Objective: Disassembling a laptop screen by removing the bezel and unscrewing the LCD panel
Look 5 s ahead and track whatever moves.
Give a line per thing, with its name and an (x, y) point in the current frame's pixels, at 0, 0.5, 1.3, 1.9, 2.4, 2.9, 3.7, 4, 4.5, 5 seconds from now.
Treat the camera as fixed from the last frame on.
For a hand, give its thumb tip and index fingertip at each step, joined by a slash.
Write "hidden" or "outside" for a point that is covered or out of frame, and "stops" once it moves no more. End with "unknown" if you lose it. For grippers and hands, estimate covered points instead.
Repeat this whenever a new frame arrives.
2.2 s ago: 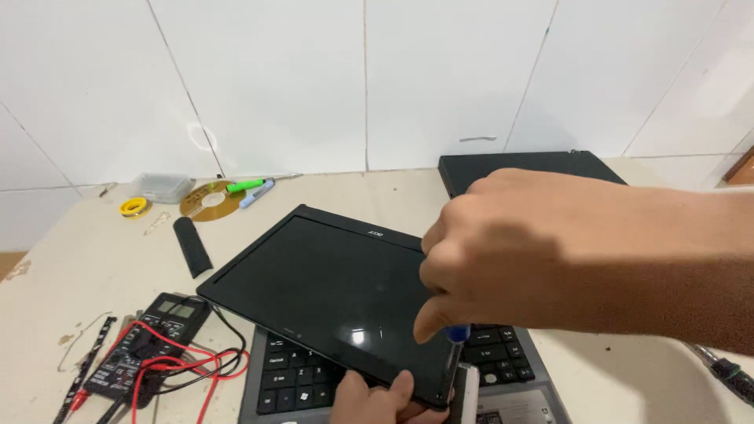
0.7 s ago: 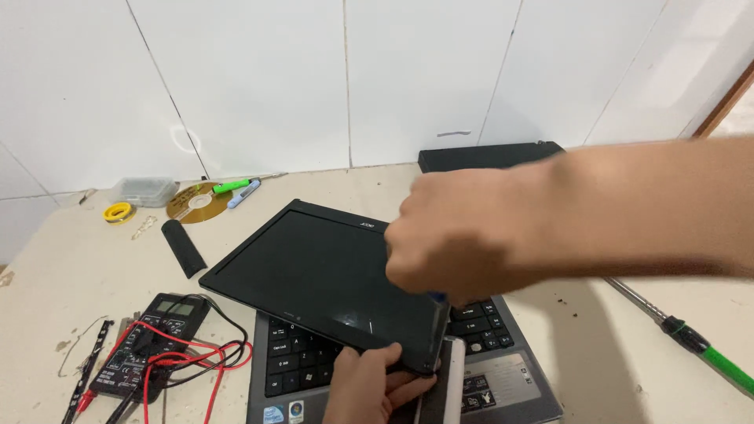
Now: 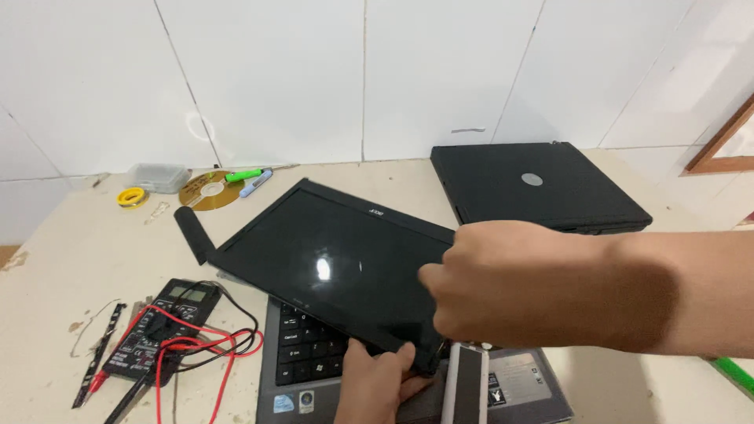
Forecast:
blue-handled screwdriver: (464, 292) (465, 287) (470, 298) hidden hidden hidden hidden hidden (442, 301) (481, 319)
left hand: (410, 343)/(386, 330) (423, 349)/(407, 345) (425, 359)/(378, 352) (433, 362)/(415, 346) (428, 366)/(400, 354) (428, 365)/(396, 338) (428, 364)/(414, 338) (428, 365)/(407, 347) (433, 365)/(374, 356) (427, 361)/(373, 346)
right hand: (478, 295)/(502, 321) (501, 249)/(511, 254) (513, 267)/(519, 281) (479, 318)/(509, 355) (480, 313)/(502, 347) (485, 293)/(487, 302) (487, 348)/(539, 350) (521, 287)/(545, 322) (465, 282)/(476, 280) (495, 333)/(536, 326)

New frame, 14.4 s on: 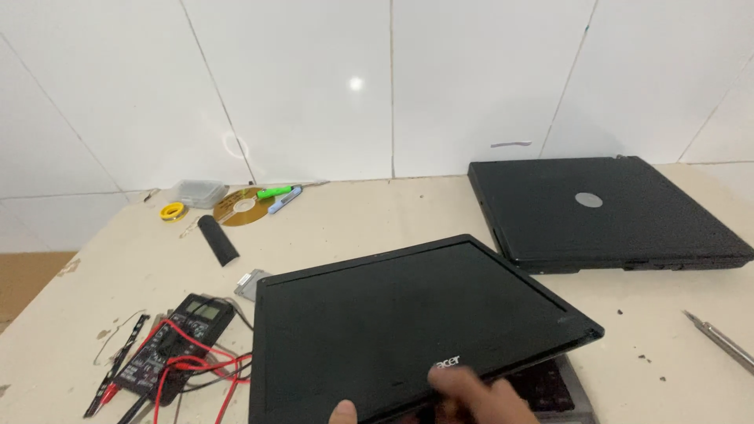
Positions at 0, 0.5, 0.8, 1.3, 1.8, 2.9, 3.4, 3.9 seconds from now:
black Acer laptop screen assembly: (401, 327) (399, 331) (395, 322) (379, 319) (376, 314) (350, 320) stops
right hand: (434, 410)/(436, 368) (425, 417)/(424, 380) (463, 398)/(464, 354) (439, 402)/(452, 362) (488, 350)/(464, 399) (484, 387)/(468, 405) outside/(468, 420) (476, 358)/(464, 382)

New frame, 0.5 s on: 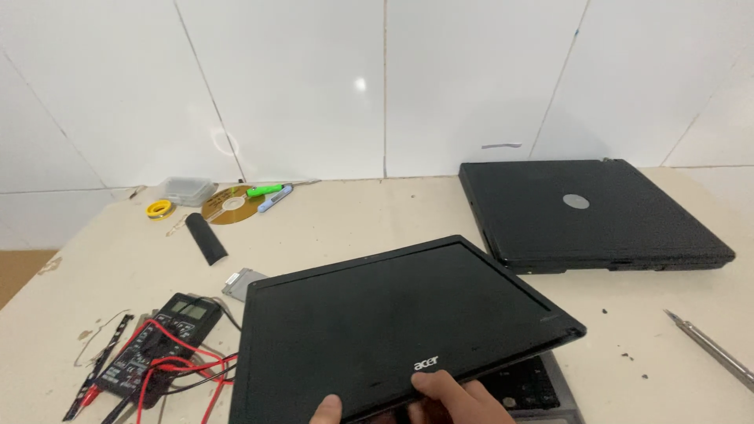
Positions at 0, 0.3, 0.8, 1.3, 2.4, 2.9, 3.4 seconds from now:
black Acer laptop screen assembly: (389, 330) (385, 321) (369, 317) (366, 313) (339, 318) stops
right hand: (414, 415)/(413, 379) (451, 396)/(453, 352) (427, 400)/(440, 361) (477, 348)/(453, 397) (472, 385)/(457, 403) outside/(455, 417) (464, 356)/(453, 379)

